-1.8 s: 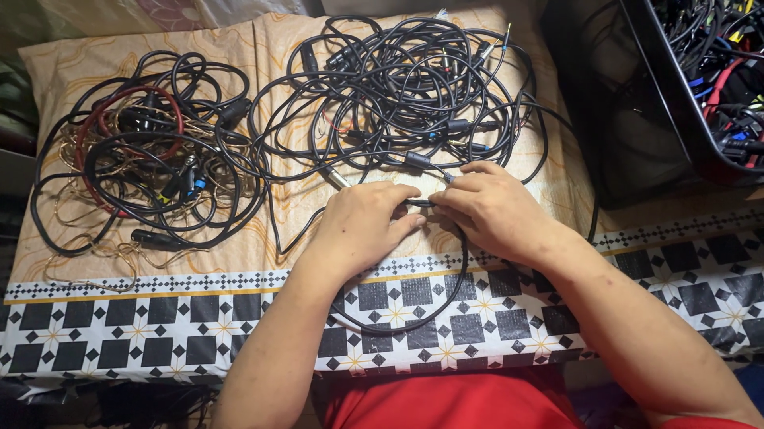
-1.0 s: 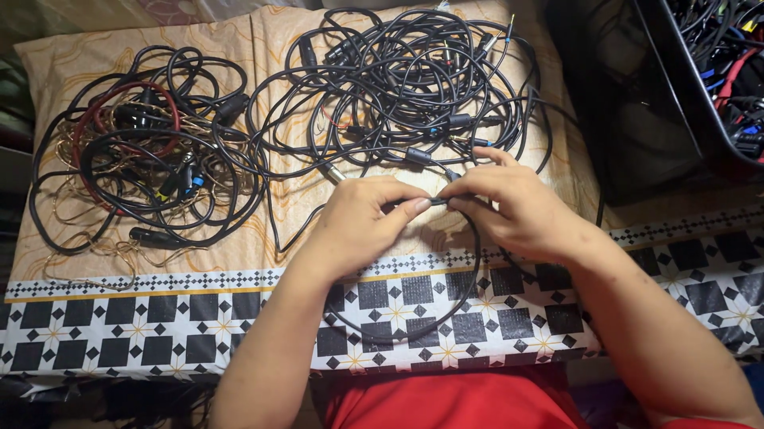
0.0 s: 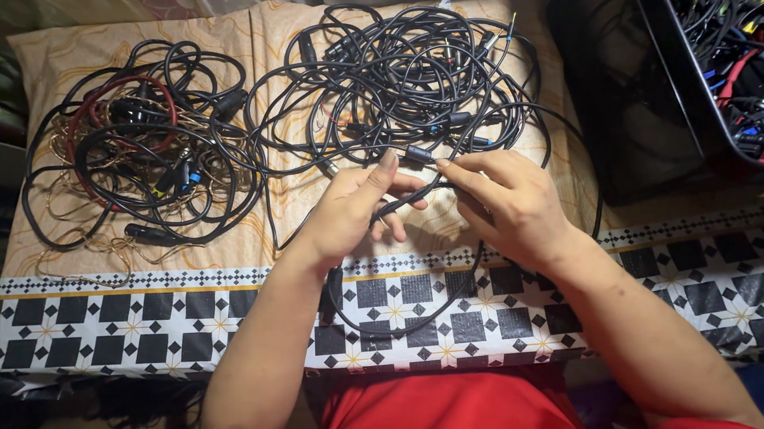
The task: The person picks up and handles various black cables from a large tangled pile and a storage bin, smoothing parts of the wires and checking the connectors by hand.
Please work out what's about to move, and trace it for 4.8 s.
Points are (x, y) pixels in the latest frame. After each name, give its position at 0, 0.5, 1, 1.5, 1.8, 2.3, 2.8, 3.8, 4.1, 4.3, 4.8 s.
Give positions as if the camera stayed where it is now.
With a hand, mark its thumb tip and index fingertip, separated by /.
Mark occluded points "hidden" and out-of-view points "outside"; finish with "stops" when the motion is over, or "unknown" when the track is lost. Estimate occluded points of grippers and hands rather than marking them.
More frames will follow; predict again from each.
black audio cable with connector: (424, 192) (436, 194) (432, 193) (438, 203) (437, 209) (433, 195) (431, 194) (471, 233) (484, 212) (465, 173) (454, 162)
left hand: (389, 159)/(425, 190) (427, 209)/(429, 202) (418, 199)/(417, 183) (426, 233)/(429, 194) (422, 217)/(427, 202) (418, 201)/(418, 188) (425, 201)/(419, 174) (480, 265)/(439, 159) (481, 273)/(442, 155) (480, 268)/(436, 155) (427, 179)/(430, 172)
right hand: (459, 196)/(442, 163) (453, 202)/(440, 164) (450, 206)/(443, 166) (451, 210)/(439, 163) (451, 218)/(438, 176) (469, 209)/(452, 193) (452, 208)/(458, 198) (459, 191)/(471, 181) (472, 176)/(471, 178) (480, 168)/(477, 165) (493, 172)/(483, 142)

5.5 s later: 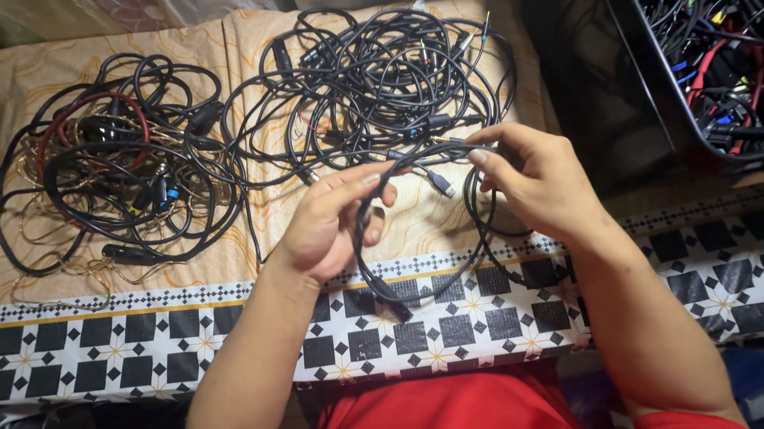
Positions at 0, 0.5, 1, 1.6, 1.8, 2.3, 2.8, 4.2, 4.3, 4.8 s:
black audio cable with connector: (430, 151) (477, 179) (416, 100) (414, 82) (401, 103) (400, 197) (402, 202) (388, 192) (389, 194) (456, 208)
left hand: (369, 178)/(396, 170) (349, 163)/(369, 180) (270, 134)/(308, 146) (266, 137)/(310, 137) (212, 124)/(261, 126) (271, 134)/(312, 130) (268, 137)/(307, 129) (356, 156)/(384, 162) (359, 156)/(386, 163) (334, 144)/(362, 153)
right hand: (473, 152)/(466, 141) (513, 106)/(501, 113) (529, 100)/(511, 95) (550, 86)/(524, 92) (526, 95)/(527, 88) (486, 151)/(482, 105) (448, 270)/(442, 244) (398, 240)/(409, 227) (397, 237)/(410, 228) (523, 118)/(523, 114)

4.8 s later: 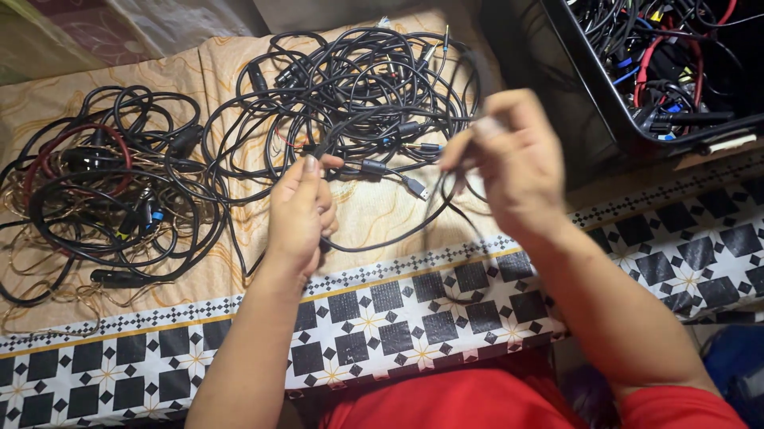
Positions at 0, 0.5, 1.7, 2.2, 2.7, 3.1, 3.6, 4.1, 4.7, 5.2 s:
black audio cable with connector: (430, 214) (383, 197) (401, 212) (401, 211) (401, 213) (396, 214) (368, 213) (376, 203) (391, 92) (392, 132)
left hand: (309, 159)/(337, 166) (235, 147)/(264, 153) (286, 157)/(312, 160) (287, 156)/(315, 160) (291, 157)/(318, 160) (297, 157)/(323, 161) (273, 151)/(299, 150) (194, 151)/(227, 139) (309, 165)/(336, 168) (277, 153)/(325, 164)
right hand: (484, 125)/(484, 122) (503, 111)/(509, 115) (428, 321)/(368, 312) (442, 234)/(430, 237) (414, 220)/(409, 202) (404, 213)/(392, 178) (398, 246)/(389, 236) (443, 315)/(441, 311) (436, 147)/(444, 99) (447, 149)/(444, 127)

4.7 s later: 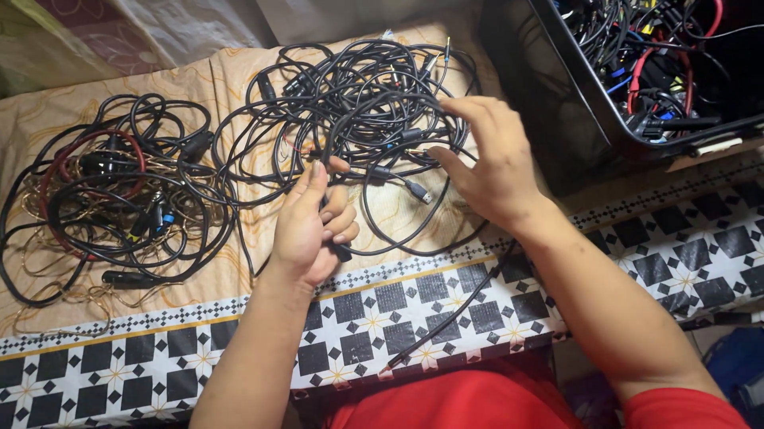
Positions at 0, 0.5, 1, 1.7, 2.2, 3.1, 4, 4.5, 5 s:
black audio cable with connector: (394, 98) (395, 136) (405, 138) (415, 145) (408, 143) (396, 181) (385, 195) (392, 197) (392, 195)
left hand: (315, 166)/(341, 170) (285, 155)/(331, 166) (321, 180)/(340, 182) (368, 214)/(378, 217) (353, 221)/(373, 216) (378, 205)/(355, 160) (383, 207)/(379, 190) (389, 212)/(381, 193) (380, 203)/(376, 190)
right hand: (437, 150)/(445, 104) (448, 152)/(445, 131) (474, 144)/(460, 134) (480, 134)/(473, 122) (490, 124)/(479, 110) (439, 196)/(430, 179) (406, 222)/(398, 169) (418, 207)/(395, 168) (413, 202)/(398, 175)

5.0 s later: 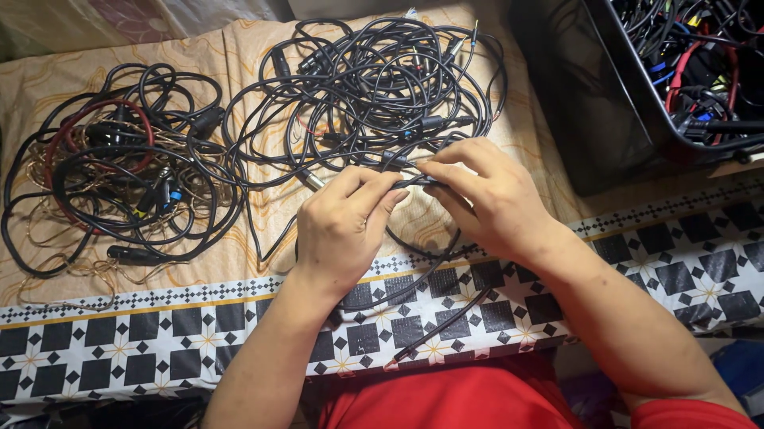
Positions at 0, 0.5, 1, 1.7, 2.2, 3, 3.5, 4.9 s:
black audio cable with connector: (413, 182) (411, 182) (413, 200) (410, 186) (412, 153) (453, 199) (428, 186) (417, 209)
left hand: (400, 190)/(397, 176) (398, 190)/(393, 175) (415, 212)/(422, 194) (395, 196)/(403, 185) (396, 196)/(400, 195) (338, 165)/(368, 144) (275, 133)/(298, 140) (289, 137)/(314, 140)
right hand: (434, 191)/(422, 162) (434, 192)/(444, 178) (429, 205)/(436, 188) (441, 203)/(429, 188) (450, 162)/(458, 154) (531, 107)/(512, 115) (510, 110)/(502, 113) (471, 146)/(469, 136)

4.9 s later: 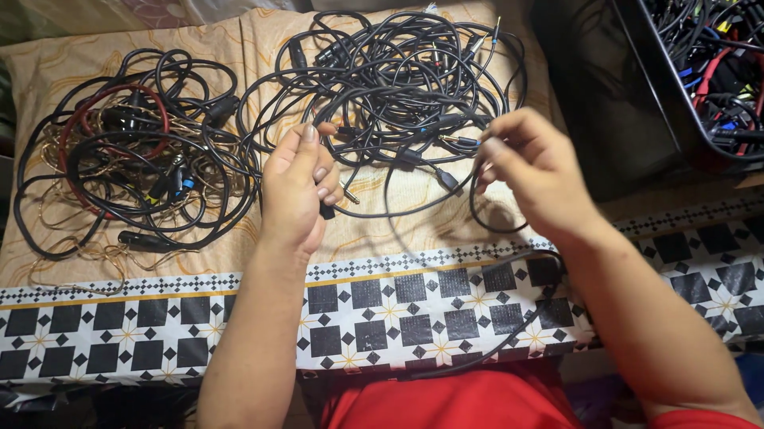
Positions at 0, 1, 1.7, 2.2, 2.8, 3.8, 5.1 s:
black audio cable with connector: (430, 205) (405, 212) (435, 216) (460, 184) (410, 166) (451, 180) (399, 147)
left hand: (307, 128)/(331, 132) (295, 130)/(314, 128) (328, 139)/(346, 136) (290, 127)/(310, 125) (268, 124)/(286, 122) (340, 141)/(355, 138) (236, 120)/(257, 113)
right hand: (488, 144)/(486, 135) (480, 228)/(453, 230) (467, 176)/(460, 171) (598, 122)/(609, 71) (572, 133)/(548, 97) (477, 147)/(480, 116) (475, 204)/(474, 192)

